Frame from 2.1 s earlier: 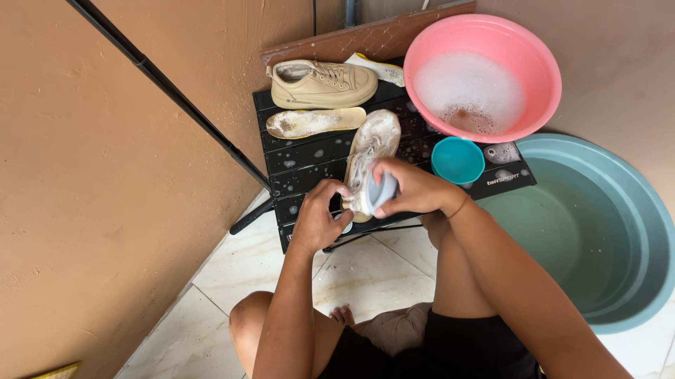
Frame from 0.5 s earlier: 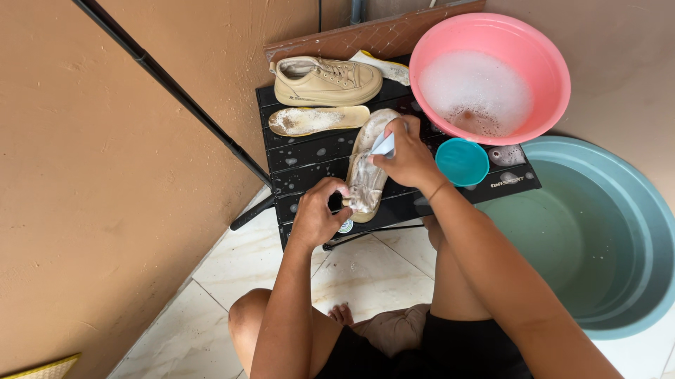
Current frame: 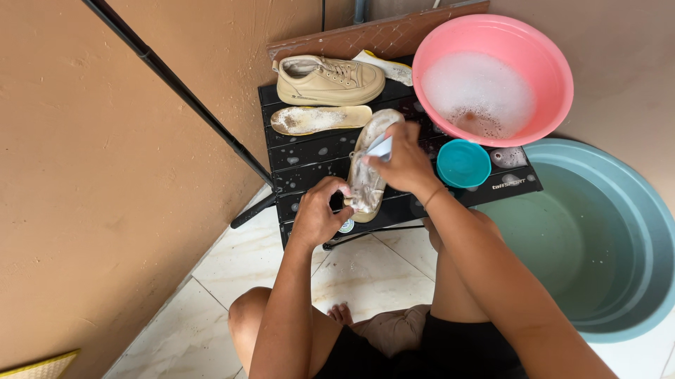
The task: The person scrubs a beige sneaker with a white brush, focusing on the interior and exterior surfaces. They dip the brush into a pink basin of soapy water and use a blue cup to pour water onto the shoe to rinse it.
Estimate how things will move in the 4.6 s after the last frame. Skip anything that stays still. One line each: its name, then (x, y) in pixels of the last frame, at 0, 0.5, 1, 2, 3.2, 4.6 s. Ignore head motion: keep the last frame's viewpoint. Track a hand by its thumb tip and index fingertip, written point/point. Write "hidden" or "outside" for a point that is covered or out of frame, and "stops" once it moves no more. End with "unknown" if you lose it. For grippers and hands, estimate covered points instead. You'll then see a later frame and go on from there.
soapy beige sneaker: (370, 165) (373, 161) (374, 162) (372, 163) (373, 160) (367, 196)
pale blue-white scrub brush: (380, 148) (372, 174) (374, 191) (393, 165) (376, 174) (404, 140)
left hand: (351, 210)/(347, 194) (351, 211)/(347, 195) (350, 211)/(347, 195) (352, 210)/(347, 193) (359, 211)/(349, 195) (339, 186)/(337, 168)
right hand: (368, 161)/(388, 138) (359, 189)/(371, 168) (368, 207)/(375, 185) (381, 184)/(394, 156) (372, 191)/(373, 167) (390, 147)/(415, 133)

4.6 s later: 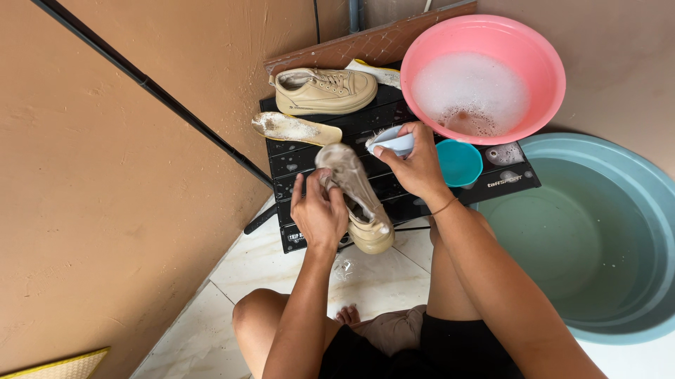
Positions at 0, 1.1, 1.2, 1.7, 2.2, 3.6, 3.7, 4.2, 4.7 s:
soapy beige sneaker: (355, 198) (348, 191) (350, 190) (348, 188) (349, 189) (344, 192) stops
pale blue-white scrub brush: (390, 143) (454, 110) (455, 111) (362, 184) (356, 199) (358, 183) (351, 199) (347, 191) (354, 163)
left hand: (328, 190)/(326, 173) (344, 189)/(333, 191) (346, 193)/(335, 186) (342, 199)/(347, 178) (342, 192)/(351, 172) (328, 180)/(338, 173) (338, 186)/(338, 176) (324, 184)/(330, 172) (320, 174)/(319, 165)
right hand: (377, 150)/(401, 135) (441, 121)/(464, 105) (443, 125)/(464, 105) (360, 206)/(362, 177) (362, 220)/(358, 192) (358, 199)/(361, 176) (352, 218)/(352, 191) (348, 209)/(345, 185) (353, 182)/(360, 161)

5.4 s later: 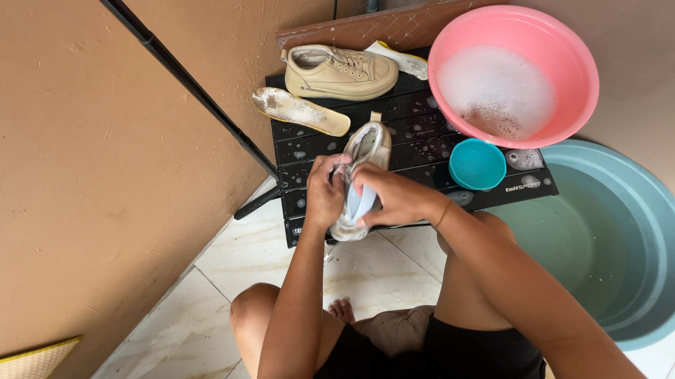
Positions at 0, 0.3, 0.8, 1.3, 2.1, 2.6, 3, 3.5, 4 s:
pale blue-white scrub brush: (361, 201) (363, 192) (368, 196) (379, 172) (386, 165) (380, 175) (378, 156) (387, 142) (377, 156)
left hand: (339, 168)/(347, 159) (340, 172)/(351, 167) (341, 173)/(352, 168) (379, 244)/(354, 168) stops
right hand: (358, 224)/(359, 195) (361, 213)/(363, 186) (369, 216)/(365, 187) (372, 195)/(380, 164) (377, 186)/(391, 159) (377, 194)/(370, 162) (372, 178)/(375, 138) (377, 161)/(390, 121) (373, 176)/(375, 135)

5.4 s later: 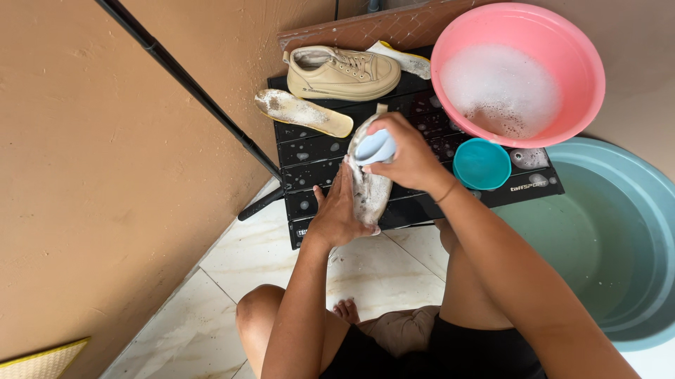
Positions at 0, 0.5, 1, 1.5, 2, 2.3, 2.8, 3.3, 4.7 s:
pale blue-white scrub brush: (373, 147) (382, 181) (382, 183) (398, 156) (380, 181) (378, 184) (374, 187) (372, 183) (394, 176)
left hand: (378, 234)/(346, 160) (370, 236)/(349, 162) (378, 226)/(347, 166) (367, 235)/(349, 167) (362, 239)/(346, 173) (367, 238)/(347, 175) (377, 239)/(353, 178) (377, 239)/(350, 177) (360, 215)/(348, 170)
right hand: (366, 168)/(367, 129) (380, 198)/(383, 176) (376, 205)/(381, 176) (384, 176)/(399, 147) (370, 201)/(379, 172) (374, 200)/(379, 177) (371, 204)/(379, 182) (363, 202)/(375, 177) (389, 199)/(393, 169)

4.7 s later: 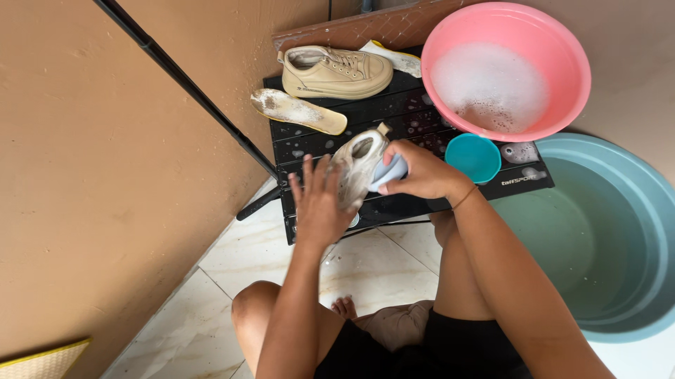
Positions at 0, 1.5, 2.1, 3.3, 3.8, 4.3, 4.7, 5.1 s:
soapy beige sneaker: (352, 174) (346, 179) (342, 183) (341, 180) (341, 179) (342, 178) (330, 187) (329, 193)
pale blue-white scrub brush: (387, 172) (395, 148) (389, 175) (386, 153) (369, 181) (396, 134) (386, 166) (405, 139)
left hand: (355, 210)/(342, 166) (349, 177)/(351, 171) (345, 180)/(350, 171) (347, 177)/(345, 168) (343, 176)/(346, 168) (350, 183)/(348, 169) (361, 191)/(355, 172) (363, 194)/(364, 186)
right hand: (382, 193)/(386, 164) (384, 169)/(398, 145) (385, 197)/(395, 170) (376, 170)/(386, 150) (363, 200)/(368, 174) (387, 145)/(404, 121) (378, 192)/(377, 135) (399, 166)/(409, 103)

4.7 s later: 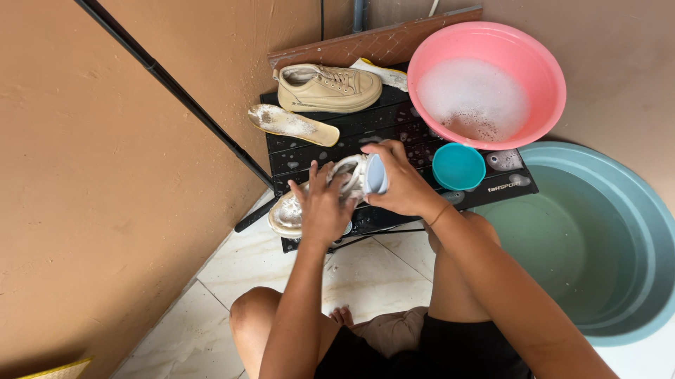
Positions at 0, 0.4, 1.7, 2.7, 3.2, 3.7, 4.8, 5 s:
pale blue-white scrub brush: (374, 174) (392, 148) (373, 165) (379, 173) (380, 187) (386, 188) (379, 194) (382, 187)
left hand: (352, 198)/(346, 181) (354, 201)/(355, 194) (355, 188)/(356, 171) (354, 190)/(354, 168) (355, 190)/(353, 172) (359, 192)/(354, 176) (355, 191)/(354, 184) (355, 193)/(354, 185)
right hand: (367, 199)/(366, 145) (386, 174)/(394, 115) (362, 167)/(366, 147) (369, 182)/(370, 159) (374, 204)/(386, 185) (380, 208)/(388, 188) (371, 215)/(381, 193) (373, 202)/(384, 186)

